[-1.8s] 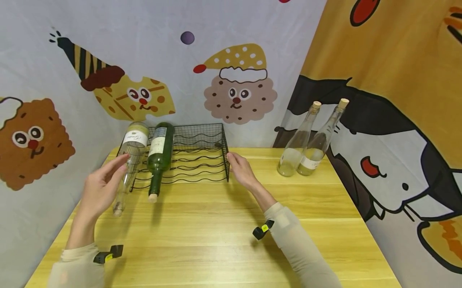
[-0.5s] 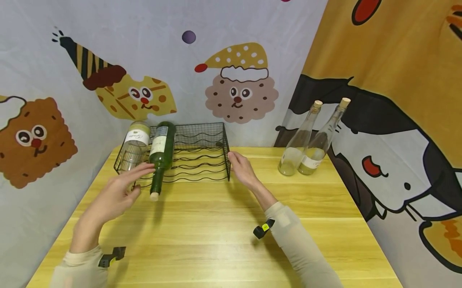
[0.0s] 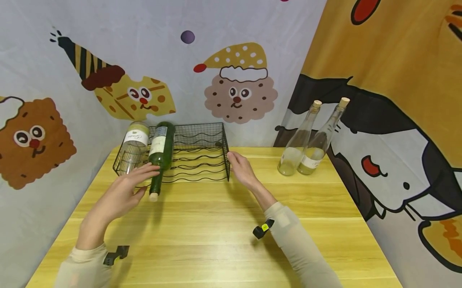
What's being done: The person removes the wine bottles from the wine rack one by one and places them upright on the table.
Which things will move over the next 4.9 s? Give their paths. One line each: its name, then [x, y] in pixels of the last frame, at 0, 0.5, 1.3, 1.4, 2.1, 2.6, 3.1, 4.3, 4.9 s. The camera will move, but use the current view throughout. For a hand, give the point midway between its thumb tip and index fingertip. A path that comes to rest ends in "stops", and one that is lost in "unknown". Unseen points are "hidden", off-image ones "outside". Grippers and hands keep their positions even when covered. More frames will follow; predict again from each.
left hand: [153, 181] [158, 183] [159, 185] [160, 185] [164, 186] [161, 179] [156, 172] [153, 167] [145, 167]

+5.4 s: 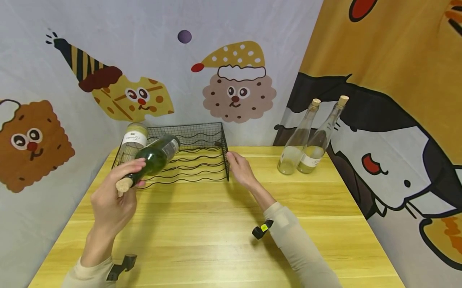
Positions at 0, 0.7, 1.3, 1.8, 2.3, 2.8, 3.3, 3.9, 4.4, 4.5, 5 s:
green wine bottle: [154, 158] [167, 172] [179, 184] [182, 188] [183, 193] [184, 198] [185, 203] [186, 202] [188, 200] stops
left hand: [142, 171] [139, 183] [159, 184] [166, 183] [171, 183] [174, 183] [178, 182] [180, 178] [184, 173] [185, 172] [184, 169]

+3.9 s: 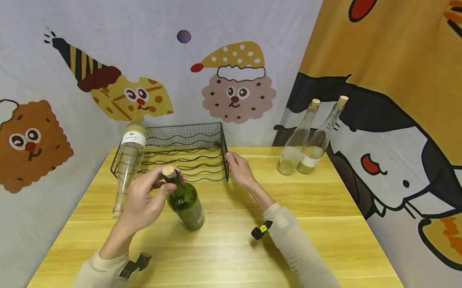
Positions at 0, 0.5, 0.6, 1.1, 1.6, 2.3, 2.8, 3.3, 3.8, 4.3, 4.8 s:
left hand: [179, 179] [184, 173] [184, 172] [183, 169] [161, 163] [126, 157] [116, 156] [110, 156] [103, 158] [104, 160] [111, 162]

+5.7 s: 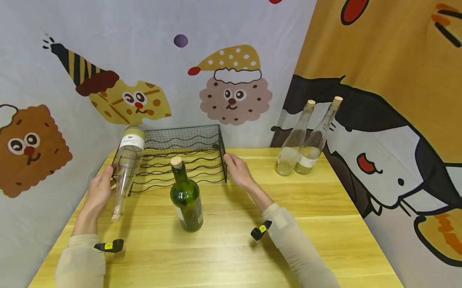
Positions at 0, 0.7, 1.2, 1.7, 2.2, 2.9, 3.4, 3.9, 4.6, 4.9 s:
green wine bottle: [186, 200] [186, 200] [186, 200] [186, 200] [186, 200] [186, 200] [186, 200] [187, 200] [199, 201] [209, 195]
right hand: [226, 153] [229, 153] [230, 151] [221, 158] [202, 166] [182, 170] [177, 173] [176, 173] [189, 170] [202, 163]

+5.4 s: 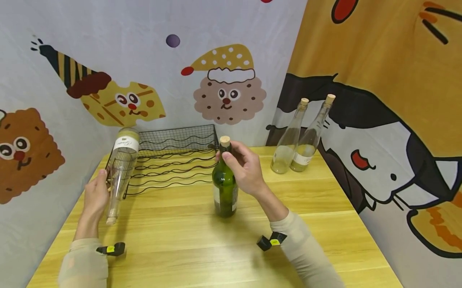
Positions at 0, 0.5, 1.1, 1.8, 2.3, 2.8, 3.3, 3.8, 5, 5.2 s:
green wine bottle: [225, 182] [240, 170] [253, 154] [264, 147] [266, 145] stops
right hand: [223, 151] [242, 137] [259, 120] [272, 112] [274, 113] [277, 113] [279, 114] [284, 116] [252, 129] [244, 134]

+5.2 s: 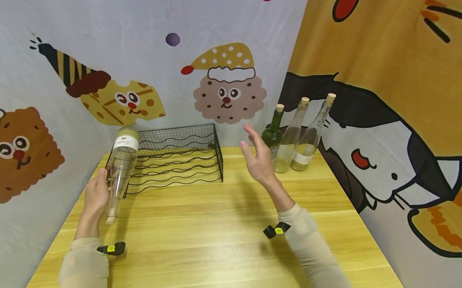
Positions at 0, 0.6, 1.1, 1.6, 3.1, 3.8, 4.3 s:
left hand: [103, 181] [105, 181] [106, 174] [106, 173] [107, 177] [102, 169] [93, 167]
right hand: [244, 133] [231, 144] [225, 150] [222, 152] stops

